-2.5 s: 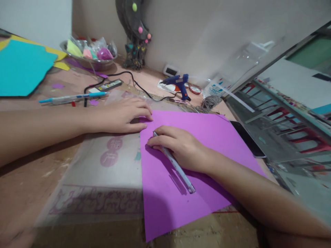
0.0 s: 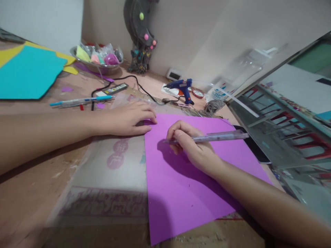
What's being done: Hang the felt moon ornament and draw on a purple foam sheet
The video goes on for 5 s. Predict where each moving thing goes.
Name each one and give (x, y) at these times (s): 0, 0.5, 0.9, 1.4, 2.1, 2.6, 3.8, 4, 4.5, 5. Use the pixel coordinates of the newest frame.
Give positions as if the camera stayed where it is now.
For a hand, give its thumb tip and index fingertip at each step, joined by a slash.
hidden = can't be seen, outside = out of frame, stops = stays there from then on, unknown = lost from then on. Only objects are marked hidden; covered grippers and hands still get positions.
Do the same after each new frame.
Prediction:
translucent purple mechanical pencil: (207, 138) (191, 139) (189, 141) (185, 142) (191, 141) (192, 141) (194, 139) (192, 140) (194, 139) (197, 137)
right hand: (173, 127)/(171, 138) (152, 138)/(167, 141) (151, 141)/(166, 144) (148, 142)/(163, 145) (153, 139)/(167, 144) (156, 139)/(169, 144) (159, 138)/(172, 142) (158, 140)/(171, 143) (161, 138)/(174, 142) (165, 136)/(177, 140)

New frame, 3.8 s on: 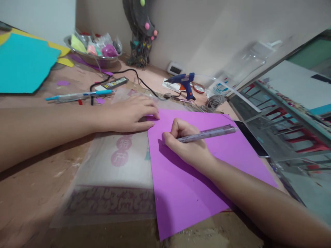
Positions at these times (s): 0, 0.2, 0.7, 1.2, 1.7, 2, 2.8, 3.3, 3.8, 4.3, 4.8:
translucent purple mechanical pencil: (200, 135) (198, 136) (199, 135) (202, 132) (206, 131) (203, 131) (202, 130) (204, 129) (204, 125) (206, 112) (178, 100)
right hand: (163, 134)/(177, 138) (163, 136)/(176, 139) (166, 134)/(179, 138) (169, 132)/(181, 136) (170, 130)/(179, 131) (168, 131)/(182, 134) (169, 131)/(183, 134) (172, 128)/(185, 132) (174, 125)/(186, 129) (184, 101)/(181, 105) (168, 95)/(167, 94)

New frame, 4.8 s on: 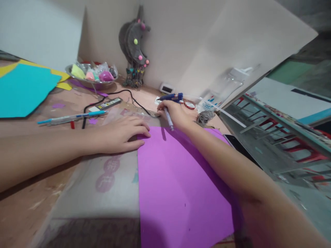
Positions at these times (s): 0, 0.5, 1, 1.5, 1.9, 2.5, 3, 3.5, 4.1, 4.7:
translucent purple mechanical pencil: (168, 117) (189, 168) (188, 185) (187, 164) (196, 145) (194, 144) (197, 137) (192, 146) (193, 144) (198, 139)
small grey eraser: (158, 114) (163, 149) (167, 142) (170, 136) (172, 131) (176, 131) stops
left hand: (145, 142)/(148, 139) (145, 152)/(156, 142) (145, 151)/(156, 143) (144, 151)/(156, 142) (147, 151)/(157, 141) (164, 179)/(169, 170) (149, 131)/(149, 125) (148, 133)/(149, 126) (148, 132)/(149, 126) (163, 143)/(158, 145)
right hand: (158, 113)/(158, 112) (167, 149)/(163, 150) (163, 156)/(158, 157) (169, 147)/(164, 149) (174, 131)/(173, 131) (178, 129)/(177, 128) (168, 133)/(172, 132) (158, 148)/(171, 152) (159, 147)/(173, 151) (158, 139)/(173, 142)

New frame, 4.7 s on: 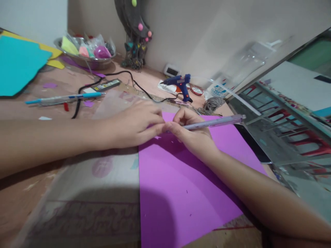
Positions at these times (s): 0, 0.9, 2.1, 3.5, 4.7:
translucent purple mechanical pencil: (207, 124) (205, 102) (203, 108) (203, 109) (202, 136)
left hand: (166, 128)/(160, 131) (163, 122)/(166, 128) (158, 121)/(166, 129) (157, 121)/(165, 129) (149, 123)/(150, 121)
right hand: (160, 123)/(177, 128) (251, 73)/(227, 96) (247, 81)/(234, 107) (245, 79)/(227, 109) (162, 136)/(177, 138)

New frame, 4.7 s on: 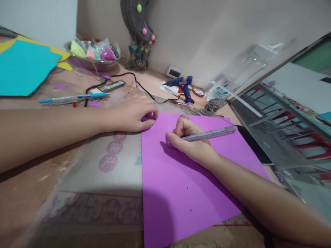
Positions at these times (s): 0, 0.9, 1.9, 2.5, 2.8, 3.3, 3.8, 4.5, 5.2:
translucent purple mechanical pencil: (203, 136) (200, 136) (201, 130) (201, 126) (202, 125) (204, 123) (194, 127) (186, 148) (217, 126)
small grey eraser: (185, 116) (185, 116) hidden hidden hidden hidden (181, 117) (168, 134) (179, 115)
right hand: (165, 135)/(179, 138) (165, 134)/(179, 137) (170, 129)/(183, 133) (173, 124)/(184, 128) (173, 124)/(184, 128) (175, 119)/(186, 124) (178, 119)/(180, 118) (172, 132)/(166, 136) (184, 111)/(179, 116)

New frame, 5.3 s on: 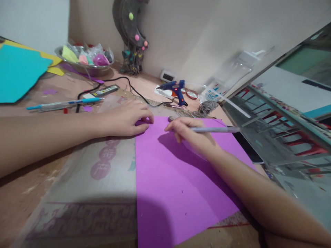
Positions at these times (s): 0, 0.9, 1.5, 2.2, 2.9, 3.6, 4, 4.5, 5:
translucent purple mechanical pencil: (207, 130) (193, 134) (195, 128) (195, 128) (196, 123) (187, 115) stops
right hand: (172, 121)/(168, 128) (161, 135)/(174, 138) (166, 129)/(177, 133) (166, 128)/(177, 131) (168, 119)/(178, 124) (163, 113)/(173, 118) (164, 114)/(173, 118) (164, 115)/(173, 119) (166, 118)/(174, 121)

